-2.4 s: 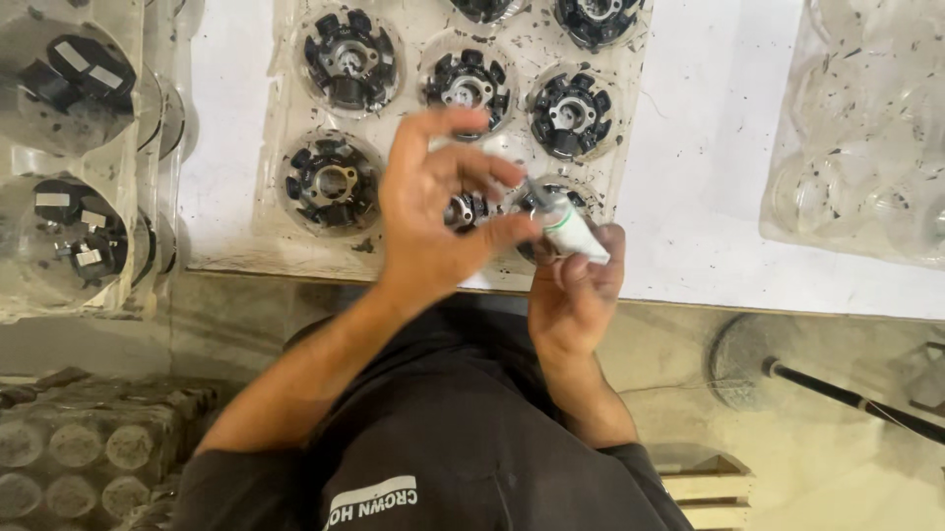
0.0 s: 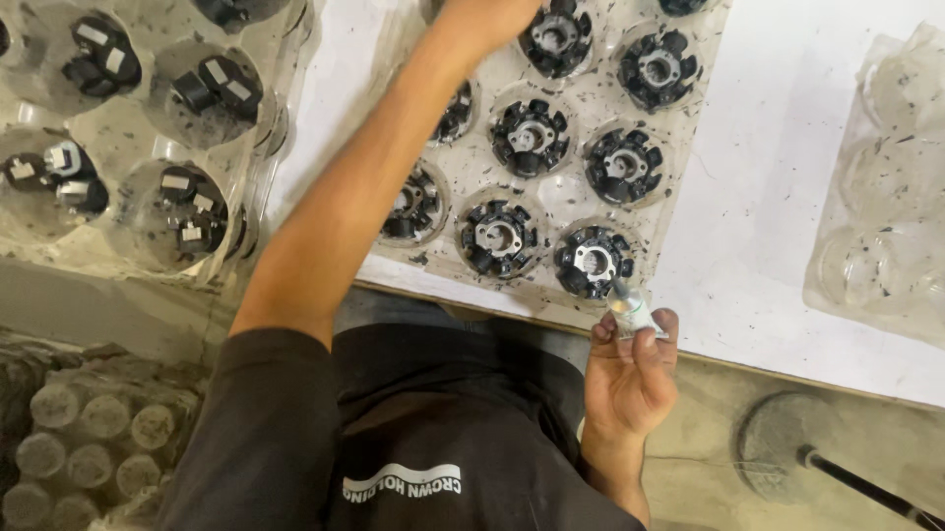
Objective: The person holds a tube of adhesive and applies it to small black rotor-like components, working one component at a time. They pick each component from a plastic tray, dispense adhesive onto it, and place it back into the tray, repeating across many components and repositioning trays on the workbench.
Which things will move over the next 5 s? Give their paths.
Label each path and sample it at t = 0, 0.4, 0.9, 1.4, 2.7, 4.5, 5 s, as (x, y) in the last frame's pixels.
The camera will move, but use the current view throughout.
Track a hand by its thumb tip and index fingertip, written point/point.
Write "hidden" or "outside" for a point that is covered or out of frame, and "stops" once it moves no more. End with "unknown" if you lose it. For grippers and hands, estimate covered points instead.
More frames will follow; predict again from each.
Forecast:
white and blue adhesive tube: (632, 311) (628, 336) (597, 395) (581, 393) (583, 382) (707, 286) (727, 302)
black rotor component with metal hub: (440, 7) (473, 211) (464, 304) (458, 314) (460, 288) hidden (480, 30)
black rotor component with metal hub: (557, 37) (557, 37) (557, 37) (557, 37) (557, 37) (557, 37) (590, 40)
left hand: outside (420, 213)/(479, 148) (454, 322)/(501, 275) (476, 328)/(516, 286) (432, 268)/(484, 247) unknown
right hand: (650, 335)/(661, 315) (631, 365)/(662, 350) (601, 428)/(650, 426) (571, 420)/(625, 438) (585, 401)/(636, 425) (711, 305)/(742, 312) (727, 325)/(754, 325)

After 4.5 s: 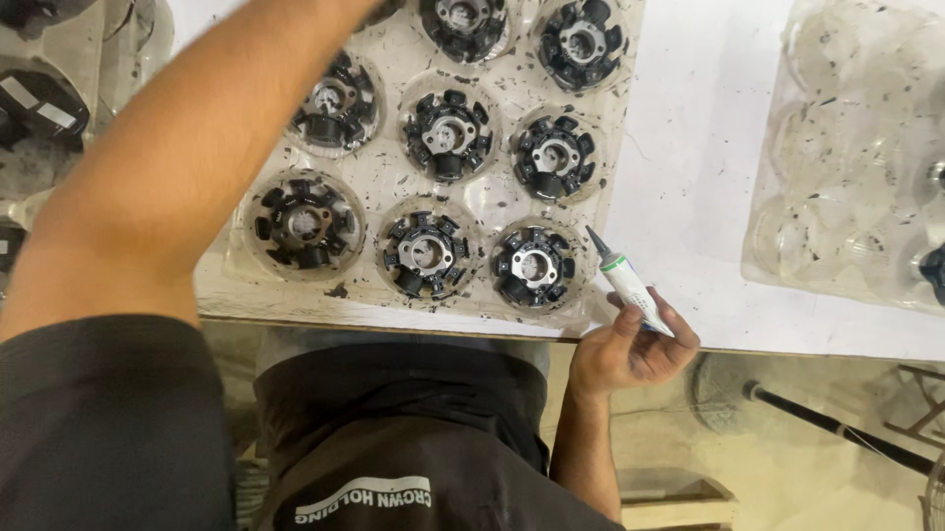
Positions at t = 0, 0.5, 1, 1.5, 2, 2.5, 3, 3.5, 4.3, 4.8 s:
white and blue adhesive tube: (631, 288) (651, 305) (586, 398) (510, 478) (488, 469) (493, 475) (510, 465) (494, 445) (631, 332) (617, 288)
black rotor component with metal hub: (462, 19) (477, 23) (354, 334) (357, 411) (351, 410) (358, 385) (365, 364) (380, 348) (396, 194) (423, 120)
right hand: (636, 309)/(666, 312) (652, 330)/(679, 326) (595, 438)/(642, 425) (518, 518)/(570, 521) (492, 488)/(545, 515) (500, 488)/(546, 516) (509, 497)/(566, 515) (492, 467)/(543, 487) (642, 356)/(674, 357) (627, 307)/(653, 307)

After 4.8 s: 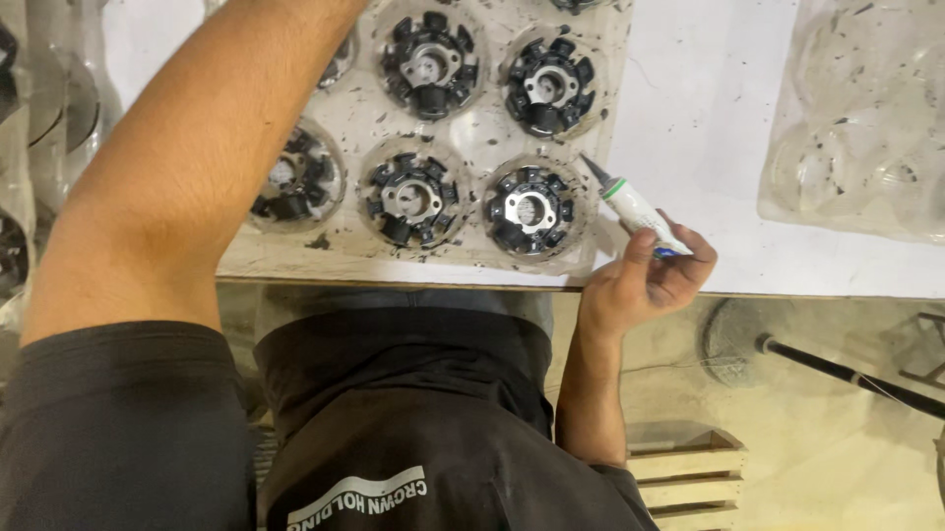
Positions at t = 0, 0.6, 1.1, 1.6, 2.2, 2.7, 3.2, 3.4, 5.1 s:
white and blue adhesive tube: (638, 214) (640, 211) (613, 262) (507, 371) (491, 371) (494, 369) (498, 358) (504, 355) (624, 220)
black rotor component with metal hub: (417, 23) outside stops
black rotor component with metal hub: hidden hidden (333, 208) (314, 296) (319, 290) (320, 285) (361, 274) (363, 270) hidden
right hand: (649, 234)/(678, 232) (641, 230)/(677, 234) (608, 290)/(654, 286) (506, 394)/(570, 402) (486, 372)/(543, 408) (490, 377)/(551, 405) (487, 371)/(555, 399) (496, 361)/(561, 397) (626, 236)/(663, 246)

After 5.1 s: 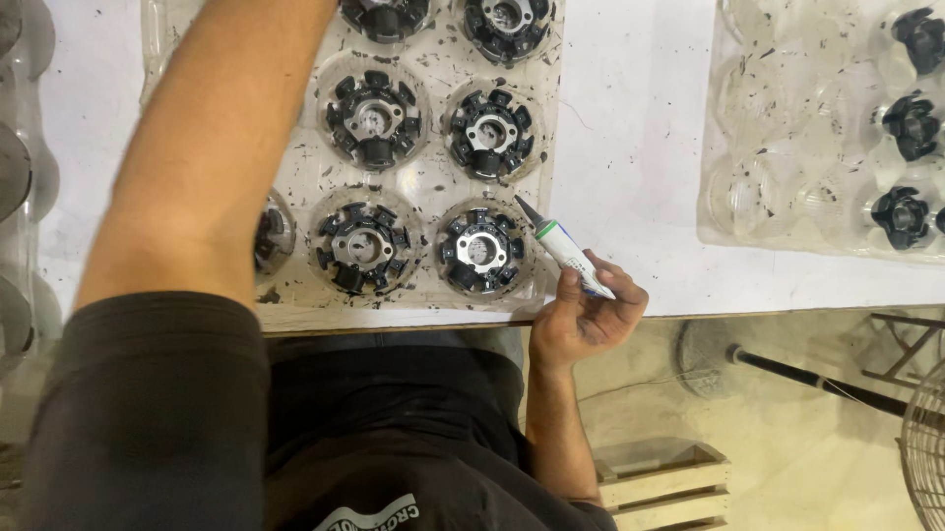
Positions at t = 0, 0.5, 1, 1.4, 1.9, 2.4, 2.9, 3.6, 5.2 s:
white and blue adhesive tube: (569, 255) (570, 257) (599, 294) (502, 414) (469, 440) (474, 437) (483, 425) (471, 411) (633, 232)
black rotor component with metal hub: (506, 19) (528, 22) (423, 355) (250, 417) (172, 480) (199, 421) (228, 390) (277, 353) hidden
right hand: (572, 270)/(606, 278) (575, 273)/(608, 278) (599, 320)/(635, 312) (509, 441)/(562, 444) (469, 446)/(526, 475) (471, 433)/(530, 474) (477, 444)/(540, 474) (469, 426)/(528, 455) (653, 247)/(679, 239)

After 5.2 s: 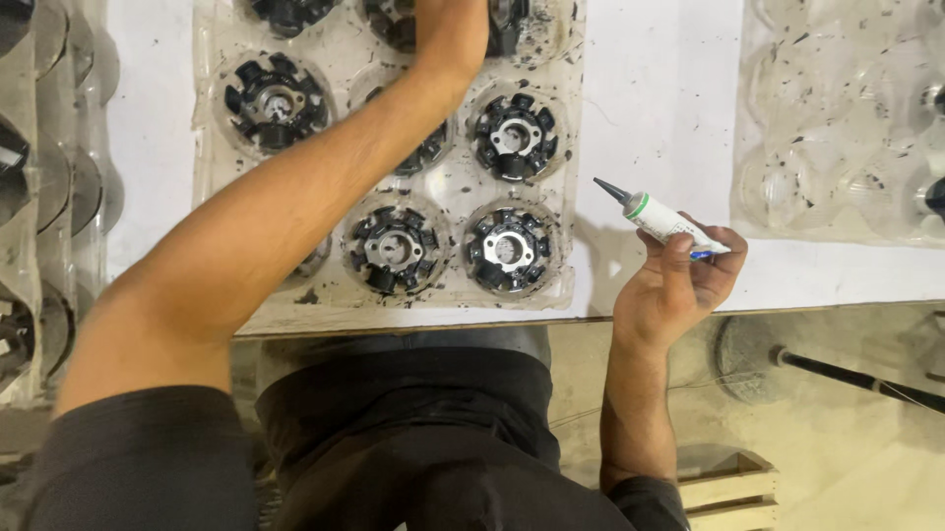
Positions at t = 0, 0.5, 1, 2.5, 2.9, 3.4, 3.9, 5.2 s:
white and blue adhesive tube: (666, 226) (675, 229) (670, 240) (527, 306) (506, 340) (506, 342) (513, 343) (520, 338)
black rotor component with metal hub: hidden hidden outside (318, 257) (332, 284) (353, 268) (353, 259) (370, 268)
right hand: (687, 240)/(714, 231) (698, 246)/(724, 230) (697, 257)/(719, 241) (531, 326)/(585, 325) (505, 364)/(572, 371) (507, 334)/(559, 376) (514, 333)/(572, 381) (523, 349)/(587, 381)

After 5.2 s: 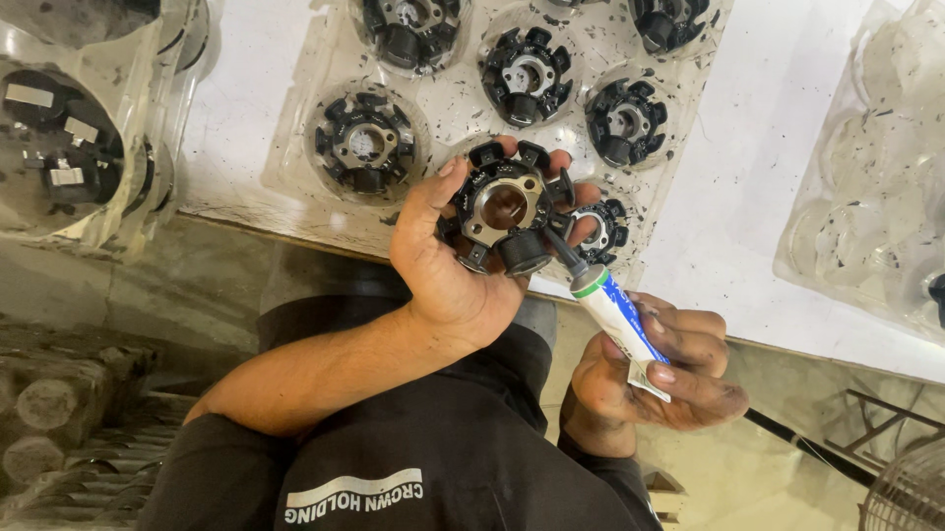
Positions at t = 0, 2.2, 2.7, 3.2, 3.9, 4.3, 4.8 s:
white and blue adhesive tube: (617, 313) (661, 288) (671, 276) (699, 294) (576, 432) (558, 422) (558, 414)
black rotor component with metal hub: hidden hidden (636, 14) (497, 273) (455, 385) (463, 376) (463, 330)
right hand: (621, 324)/(677, 367) (665, 302)/(691, 326) (668, 291)/(693, 313) (696, 315)/(725, 323) (578, 462)/(630, 475) (556, 432)/(611, 468) (559, 415)/(614, 462)

